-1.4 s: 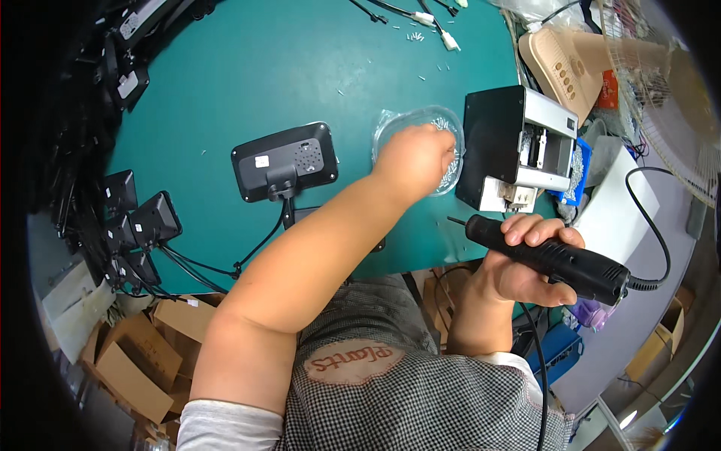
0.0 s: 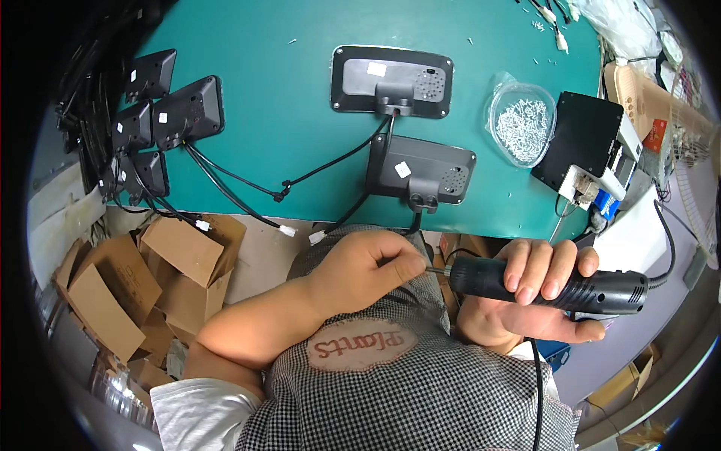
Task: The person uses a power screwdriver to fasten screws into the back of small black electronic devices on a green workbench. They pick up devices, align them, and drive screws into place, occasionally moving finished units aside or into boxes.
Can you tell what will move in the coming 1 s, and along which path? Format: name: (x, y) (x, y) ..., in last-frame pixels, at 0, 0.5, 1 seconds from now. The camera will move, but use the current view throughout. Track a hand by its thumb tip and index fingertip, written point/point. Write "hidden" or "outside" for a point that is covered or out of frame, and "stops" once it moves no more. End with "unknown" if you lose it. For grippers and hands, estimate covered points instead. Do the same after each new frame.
black power screwdriver: (546, 285) (578, 309) (604, 317)
black device with stand and cable: (392, 81) (392, 81) (398, 126)
small silver screw: (429, 268) (439, 266) (484, 275)
left hand: (420, 265)/(419, 260) (384, 206)/(365, 208) (422, 228)/(402, 221)
right hand: (600, 338)/(593, 260) (618, 371)/(635, 293) (634, 370)/(652, 306)

